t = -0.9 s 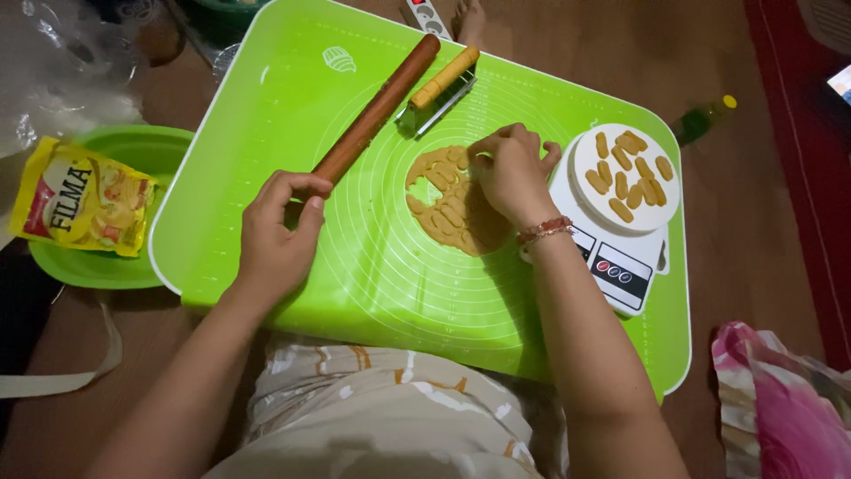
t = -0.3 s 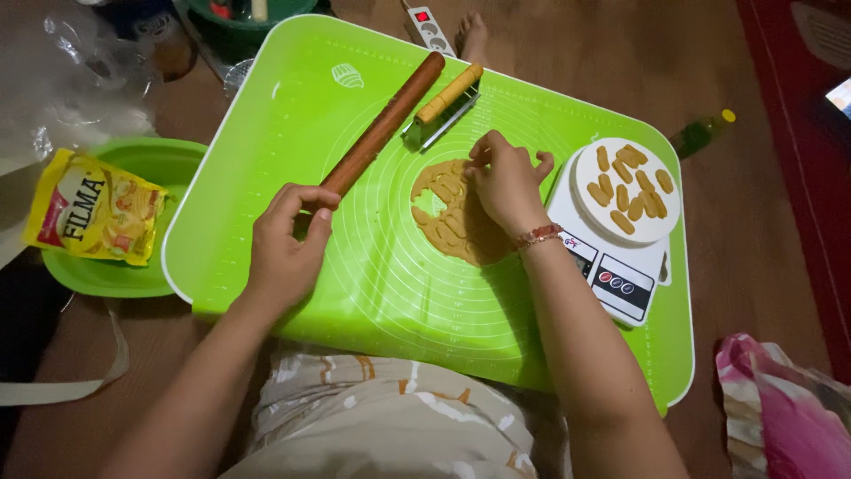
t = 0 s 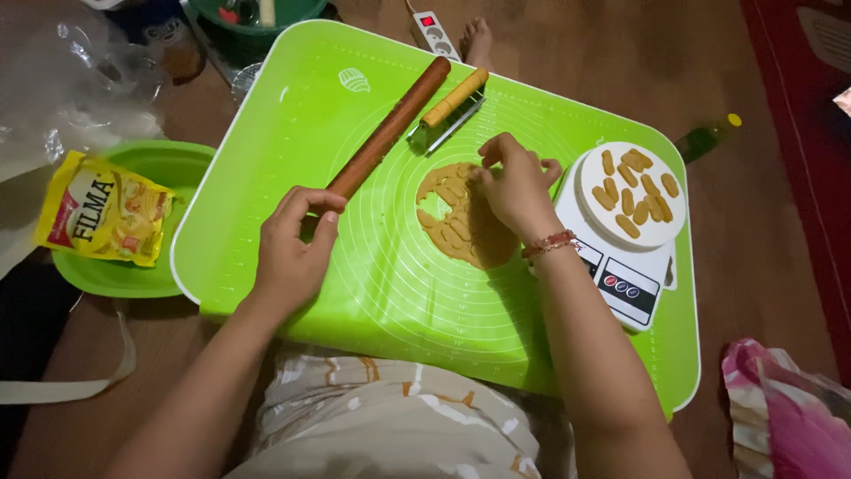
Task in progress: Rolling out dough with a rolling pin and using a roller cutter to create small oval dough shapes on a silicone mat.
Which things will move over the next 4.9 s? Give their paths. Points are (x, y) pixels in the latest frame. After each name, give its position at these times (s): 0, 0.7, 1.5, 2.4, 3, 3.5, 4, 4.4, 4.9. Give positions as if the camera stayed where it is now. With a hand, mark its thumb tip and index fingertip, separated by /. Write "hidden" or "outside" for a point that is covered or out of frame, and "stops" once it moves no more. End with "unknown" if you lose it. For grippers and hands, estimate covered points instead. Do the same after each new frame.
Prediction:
small oval dough piece: hidden (478, 201) (538, 254) (523, 295) (516, 310) (523, 303) (660, 215) (654, 219) (656, 228)
left hand: (331, 213)/(336, 205) (392, 227)/(393, 209) (522, 263)/(514, 245) (509, 289)/(512, 294) (511, 298)/(519, 306) (497, 294)/(515, 305) (430, 278)/(454, 282) (403, 263)/(433, 267) (402, 269)/(421, 270)
right hand: (477, 175)/(484, 160) (486, 206)/(488, 186) (545, 264)/(539, 241) (506, 300)/(513, 268) (505, 315)/(507, 273) (505, 315)/(508, 285) (646, 229)/(655, 210) (642, 236)/(647, 213) (655, 236)/(674, 221)

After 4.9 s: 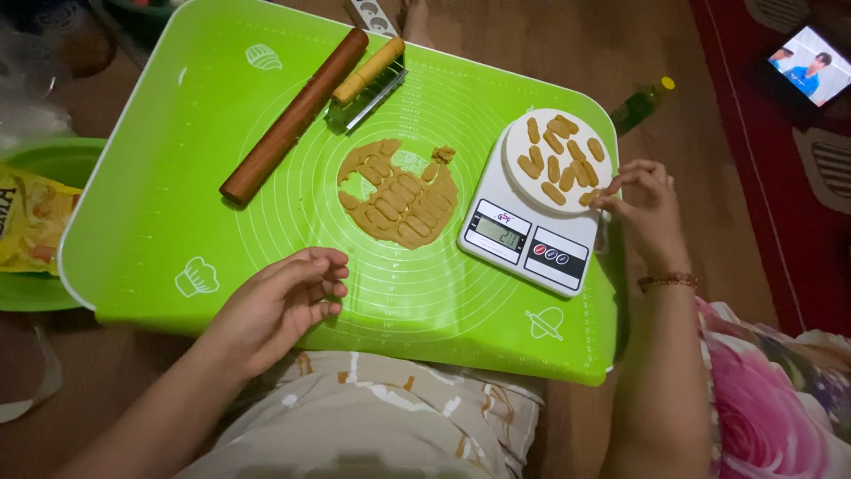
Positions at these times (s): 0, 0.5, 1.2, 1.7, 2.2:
left hand: (318, 264)/(341, 263) (307, 257)/(325, 258) (314, 216)/(324, 203) (337, 212)/(339, 193) (337, 212)/(340, 197)
right hand: (595, 207)/(612, 190) (623, 217)/(636, 206) (633, 245)/(631, 248) (625, 228)/(629, 215) (602, 210)/(615, 209)

